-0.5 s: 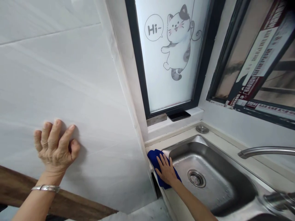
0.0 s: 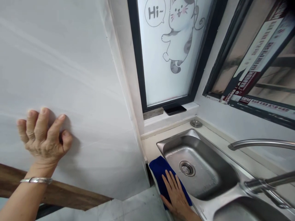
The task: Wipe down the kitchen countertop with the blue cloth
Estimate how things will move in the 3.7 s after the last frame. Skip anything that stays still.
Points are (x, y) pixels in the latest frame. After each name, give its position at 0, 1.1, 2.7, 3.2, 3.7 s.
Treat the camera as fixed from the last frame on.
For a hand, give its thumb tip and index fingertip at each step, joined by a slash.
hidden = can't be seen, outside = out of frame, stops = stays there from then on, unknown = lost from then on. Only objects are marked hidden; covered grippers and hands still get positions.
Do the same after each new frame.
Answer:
blue cloth: (167, 179) (184, 182) (157, 159) (152, 152) (162, 172)
right hand: (163, 194)/(162, 176) (175, 161)/(175, 165) (152, 159)/(148, 149) (147, 154)/(144, 145) (154, 173)/(150, 161)

